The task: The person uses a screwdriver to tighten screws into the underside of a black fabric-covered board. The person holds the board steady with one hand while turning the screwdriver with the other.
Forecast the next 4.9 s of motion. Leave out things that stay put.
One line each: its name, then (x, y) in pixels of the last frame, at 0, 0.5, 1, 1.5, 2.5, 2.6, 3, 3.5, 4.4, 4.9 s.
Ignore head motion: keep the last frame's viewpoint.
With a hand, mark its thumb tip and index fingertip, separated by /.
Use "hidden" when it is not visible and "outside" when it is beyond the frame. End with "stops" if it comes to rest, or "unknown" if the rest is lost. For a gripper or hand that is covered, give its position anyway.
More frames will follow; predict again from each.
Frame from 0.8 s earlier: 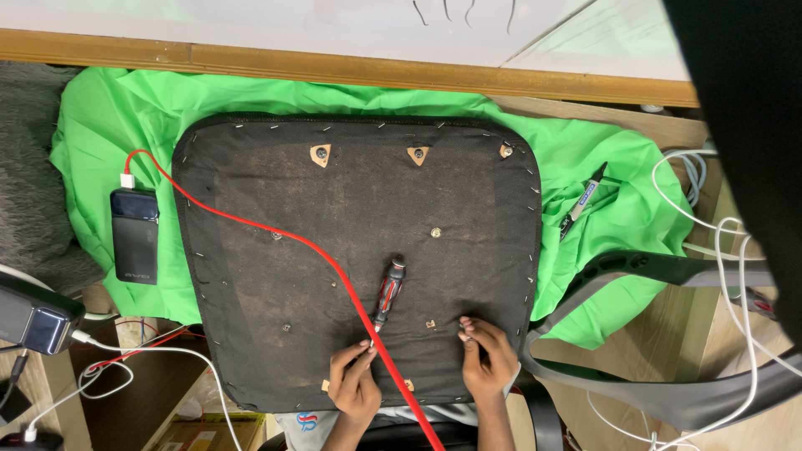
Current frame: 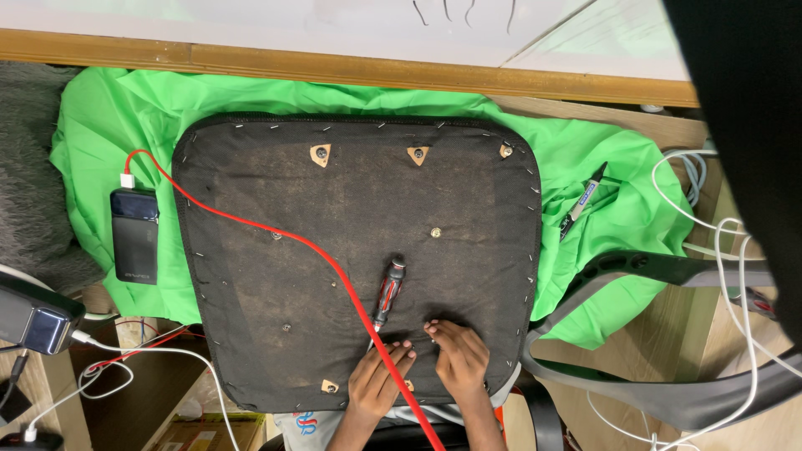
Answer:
left hand: (413, 366)/(409, 351) (408, 360)/(411, 344) (410, 358)/(411, 342) (411, 359)/(413, 343) (411, 361)/(413, 351) (413, 363)/(419, 341) (422, 360)/(426, 334) stops
right hand: (442, 331)/(434, 329) (436, 332)/(430, 325) (426, 330)/(429, 323) (434, 335)/(426, 331) (419, 342)/(418, 336) (426, 335)/(426, 332) (436, 329)/(434, 325) (428, 327)/(437, 328) (425, 332)/(444, 322) (433, 330)/(447, 323)

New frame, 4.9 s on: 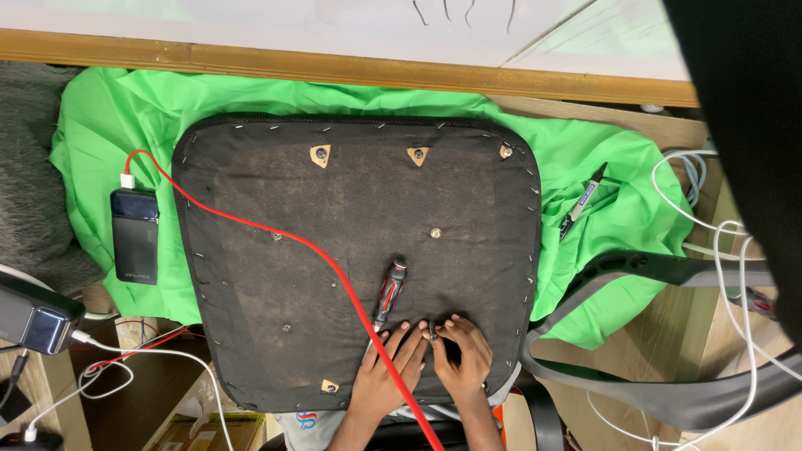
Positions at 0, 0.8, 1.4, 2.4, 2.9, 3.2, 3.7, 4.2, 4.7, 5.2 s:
red and black screwdriver: (388, 297) (388, 297) (390, 298) (370, 287) stops
left hand: (420, 359)/(423, 335) (420, 361)/(423, 336) (419, 353)/(420, 327) (420, 352)/(403, 307) (420, 353)/(404, 310) (420, 353)/(404, 309) (420, 353)/(404, 310) (419, 354)/(404, 310) (420, 352)/(404, 310) (407, 360)/(388, 327)
right hand: (432, 330)/(447, 323) (429, 328)/(440, 324) (435, 324)/(435, 319) (414, 329)/(429, 320) (418, 330)/(430, 322) (421, 325)/(433, 327) (419, 324)/(433, 323) (419, 328)/(432, 323) (425, 326)/(431, 324) (415, 331)/(434, 321)

